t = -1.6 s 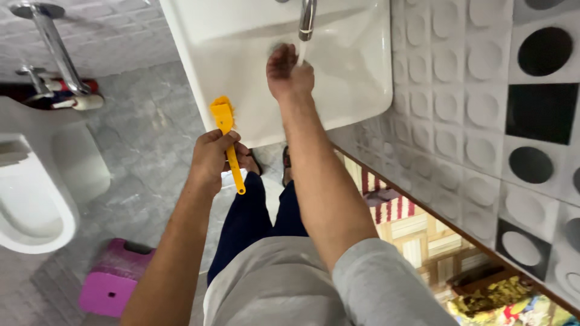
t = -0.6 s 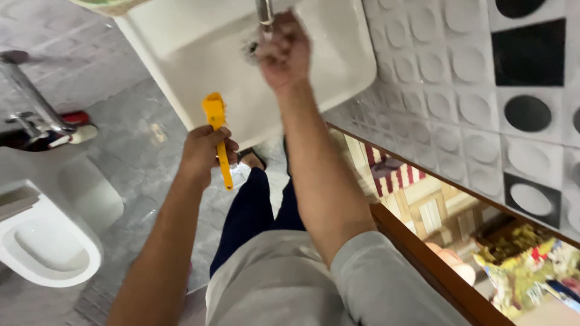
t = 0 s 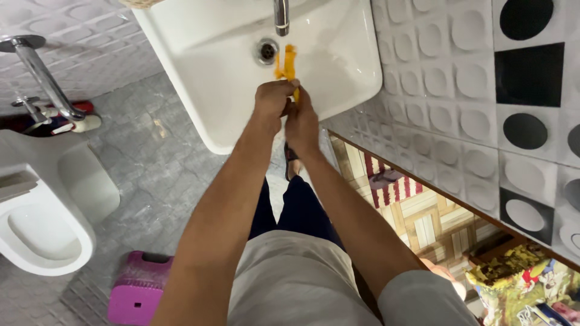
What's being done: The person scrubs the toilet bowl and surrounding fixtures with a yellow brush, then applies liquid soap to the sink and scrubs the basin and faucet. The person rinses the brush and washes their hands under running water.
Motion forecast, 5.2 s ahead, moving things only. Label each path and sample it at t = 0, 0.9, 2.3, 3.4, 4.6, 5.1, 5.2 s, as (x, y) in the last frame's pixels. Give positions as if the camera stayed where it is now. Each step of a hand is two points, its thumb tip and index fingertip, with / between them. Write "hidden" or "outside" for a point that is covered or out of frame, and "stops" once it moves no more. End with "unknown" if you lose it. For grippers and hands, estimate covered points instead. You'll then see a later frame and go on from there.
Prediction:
yellow scrub brush: (291, 74) (315, 87) (221, 126) (211, 140) (250, 93) (288, 48) (286, 52)
left hand: (291, 82)/(293, 88) (237, 107)/(245, 103) (219, 127)/(229, 133) (196, 149)/(206, 153) (240, 96)/(252, 93) (269, 51)/(280, 51) (260, 53)/(268, 56)
right hand: (294, 104)/(298, 86) (328, 105)/(320, 90) (310, 55)/(305, 67) (273, 51)/(269, 58) (272, 31)/(256, 23) (286, 81)/(286, 81) (288, 85)/(290, 83)

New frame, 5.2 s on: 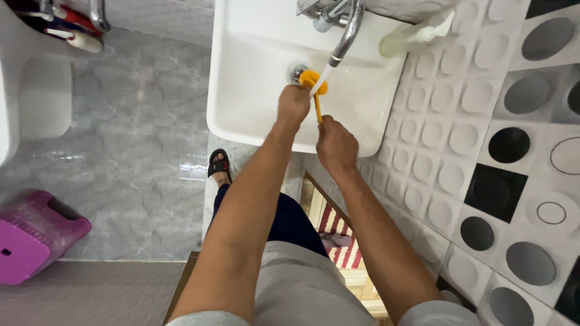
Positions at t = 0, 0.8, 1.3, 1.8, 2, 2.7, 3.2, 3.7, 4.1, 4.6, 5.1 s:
yellow scrub brush: (316, 98) (311, 118) (178, 144) (193, 86) (206, 79) stops
left hand: (305, 89)/(308, 94) (216, 128)/(219, 128) (105, 153)/(112, 154) (135, 152)/(138, 149) (138, 128)/(141, 123) (302, 47)/(319, 54) (328, 50)/(323, 54) (337, 96)/(313, 88) (315, 67)/(324, 74) (286, 72)/(289, 74) (259, 58)/(272, 55)
right hand: (321, 126)/(322, 124) (314, 133)/(305, 141) (175, 149)/(169, 151) (179, 116)/(195, 100) (163, 151)/(168, 140) (297, 26)/(293, 36) (309, 54)/(310, 50) (296, 53)/(293, 56) (319, 69)/(317, 66) outside outside

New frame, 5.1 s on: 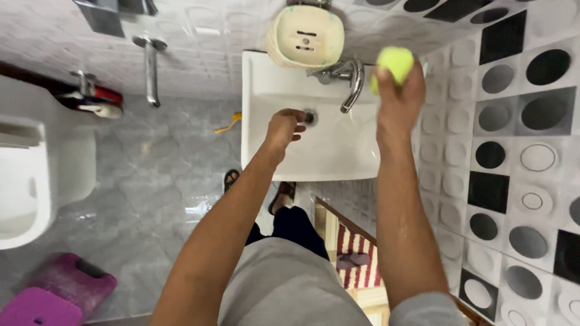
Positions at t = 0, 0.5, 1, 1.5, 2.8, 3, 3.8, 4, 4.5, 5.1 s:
green soap bar: (393, 67) hidden hidden hidden hidden (322, 71) stops
left hand: (296, 122)/(304, 117) (308, 123)/(325, 125) (294, 130)/(317, 128) (285, 134)/(314, 128) (259, 120)/(296, 118) (270, 113)/(306, 114) (318, 138)/(325, 139) (327, 148)/(328, 154) (315, 129)/(326, 130) (339, 131)/(339, 133)
right hand: (375, 74)/(383, 63) (319, 126)/(314, 126) (310, 133)/(303, 127) (301, 136)/(295, 123) (271, 30)/(285, 56) (314, 73)/(314, 70) (304, 132)/(301, 128) (295, 142)/(294, 142) (318, 126)/(310, 135) (329, 134)/(323, 129)

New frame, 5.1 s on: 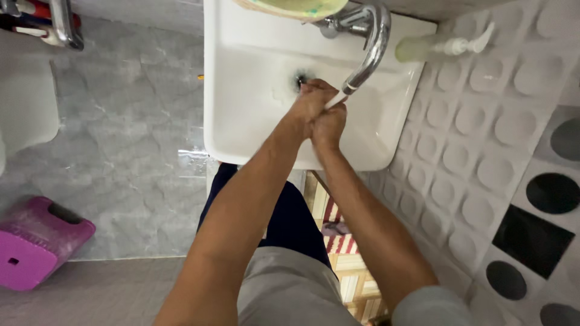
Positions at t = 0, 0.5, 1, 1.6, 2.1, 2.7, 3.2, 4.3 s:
left hand: (336, 89)/(337, 92) (332, 87)/(328, 89) (308, 81)/(322, 86) (319, 79)/(320, 82) (323, 111)/(328, 82) (307, 76)/(305, 78) (332, 84)/(343, 99) (256, 140)/(261, 136)
right hand: (320, 94)/(313, 86) (306, 80)/(306, 88) (302, 73)/(297, 83) (300, 80)/(307, 78) (308, 99)/(324, 70) (304, 75)/(292, 77) (330, 94)/(315, 100) (353, 55)/(351, 65)

